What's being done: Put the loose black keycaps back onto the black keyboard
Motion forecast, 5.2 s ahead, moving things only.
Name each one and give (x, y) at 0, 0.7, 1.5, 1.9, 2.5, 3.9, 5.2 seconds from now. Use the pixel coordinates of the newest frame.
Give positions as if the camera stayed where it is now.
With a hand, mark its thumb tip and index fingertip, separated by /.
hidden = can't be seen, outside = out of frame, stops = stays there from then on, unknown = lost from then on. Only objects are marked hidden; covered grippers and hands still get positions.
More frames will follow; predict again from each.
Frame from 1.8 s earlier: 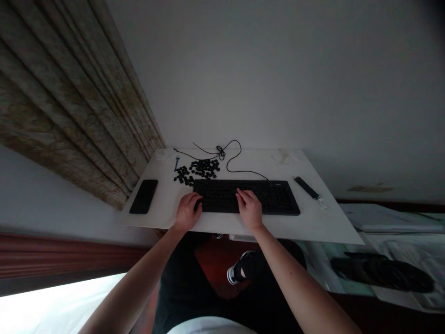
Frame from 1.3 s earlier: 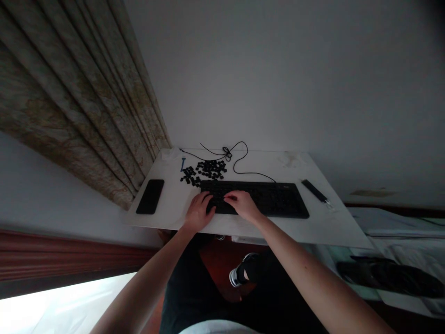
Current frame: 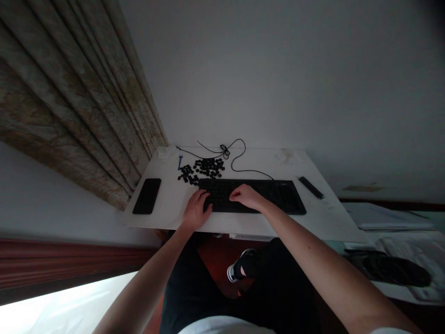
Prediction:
black keycap: hidden hidden hidden hidden hidden (198, 172) (244, 196)
right hand: (230, 200)/(229, 202) (229, 200)/(228, 200) (230, 200)/(232, 199) (229, 201)/(234, 200) (239, 194)/(243, 199) (254, 193)/(254, 197) (244, 200)/(243, 195)

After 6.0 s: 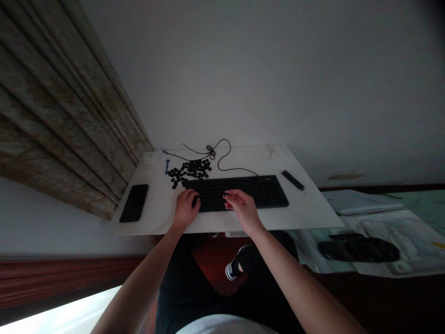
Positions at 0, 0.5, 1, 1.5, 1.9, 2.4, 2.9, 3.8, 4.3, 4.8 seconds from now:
black keycap: (225, 194) (221, 206) (249, 194) (239, 191) (236, 191) (237, 191) (252, 191) (281, 181) (280, 179) (281, 196)
right hand: (224, 196)/(225, 194) (223, 206)/(223, 206) (247, 196)/(248, 195) (242, 192)/(242, 190) (234, 196)/(234, 188) (234, 196)/(235, 186) (252, 195)/(252, 189) (280, 184)/(280, 183) (279, 182)/(279, 180) (282, 200)/(279, 200)

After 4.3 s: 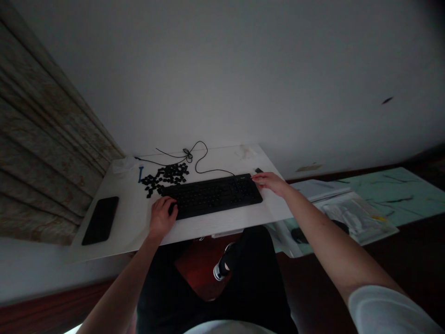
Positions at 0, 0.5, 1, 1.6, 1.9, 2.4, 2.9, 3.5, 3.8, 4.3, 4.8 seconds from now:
black keycap: (252, 177) (254, 193) (253, 194) (253, 195) (253, 195) (253, 193) (253, 193) (254, 197) (254, 194) hidden hidden
left hand: (175, 206)/(176, 203) (175, 206)/(176, 203) (175, 207)/(176, 203) (175, 207)/(176, 203) (175, 206)/(177, 203) (175, 207)/(176, 203) (175, 206)/(176, 203) (176, 207)/(177, 203) (175, 206)/(176, 203) (159, 199)/(162, 189) (157, 191)/(162, 187)
right hand: (252, 181)/(251, 179) (255, 197)/(253, 197) (252, 198)/(252, 196) (253, 196)/(254, 192) (252, 197)/(252, 196) (252, 197)/(253, 196) (252, 197)/(253, 196) (251, 199)/(255, 193) (252, 195)/(257, 192) (267, 183)/(264, 190) (264, 183)/(262, 190)

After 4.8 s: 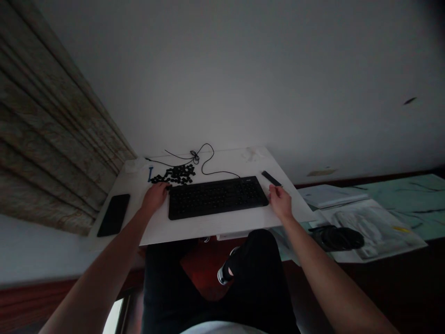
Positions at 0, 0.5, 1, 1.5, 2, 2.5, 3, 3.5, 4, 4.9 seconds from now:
black keycap: hidden (158, 180) (187, 194) (194, 203) (219, 205) (259, 183) (247, 183) (237, 184) stops
left hand: (165, 191)/(170, 187) (160, 184)/(159, 181) (184, 194)/(181, 190) (191, 202)/(189, 197) (186, 207)/(189, 206) (181, 206)/(180, 200) (181, 207)/(181, 202) stops
right hand: (270, 186)/(268, 193) (250, 191)/(251, 193) (184, 205)/(185, 192) (192, 209)/(190, 202) (216, 209)/(217, 205) (257, 182)/(259, 184) (245, 185)/(246, 185) (236, 186)/(236, 187) (238, 183)/(237, 184) (234, 186)/(235, 188)

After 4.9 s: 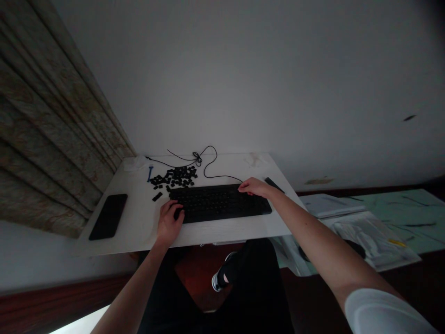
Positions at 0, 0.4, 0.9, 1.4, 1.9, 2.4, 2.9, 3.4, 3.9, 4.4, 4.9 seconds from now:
left hand: (181, 211)/(183, 208) (181, 211)/(183, 208) (182, 211)/(183, 208) (182, 212)/(183, 208) (182, 206)/(183, 200) (195, 184)/(194, 182) (195, 183)/(197, 179) (192, 185)/(195, 184) (183, 186)/(188, 187) (183, 185)/(187, 186) (186, 180)/(190, 176)
right hand: (238, 192)/(238, 193) (237, 192)/(238, 194) (237, 192)/(238, 191) (238, 194)/(240, 191) (243, 193)/(242, 195) (242, 196)/(241, 197) (242, 196)/(241, 197) (241, 196)/(240, 196) (220, 208)/(220, 199) (220, 207)/(220, 201) (223, 205)/(221, 200)

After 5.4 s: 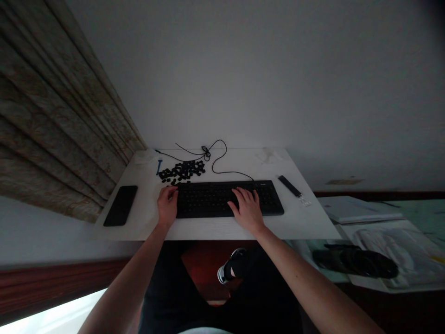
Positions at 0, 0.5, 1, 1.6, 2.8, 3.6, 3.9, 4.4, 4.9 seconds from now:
black keycap: (175, 189) (177, 190) (178, 190) (182, 190) (248, 196) (245, 193) (246, 195) (247, 194) (245, 189)
left hand: (175, 192)/(177, 189) (177, 192)/(180, 191) (177, 193)/(180, 191) (181, 194)/(184, 191) (192, 206)/(195, 200) (194, 207)/(196, 200) (194, 206)/(197, 201) (185, 202)/(187, 197) (174, 198)/(177, 194)
right hand: (229, 202)/(231, 191) (226, 205)/(227, 196) (231, 202)/(235, 196) (241, 198)/(241, 195) (247, 198)/(247, 197) (246, 198)/(244, 192) (247, 197)/(245, 194) (247, 197)/(246, 195) (245, 190)/(244, 189)

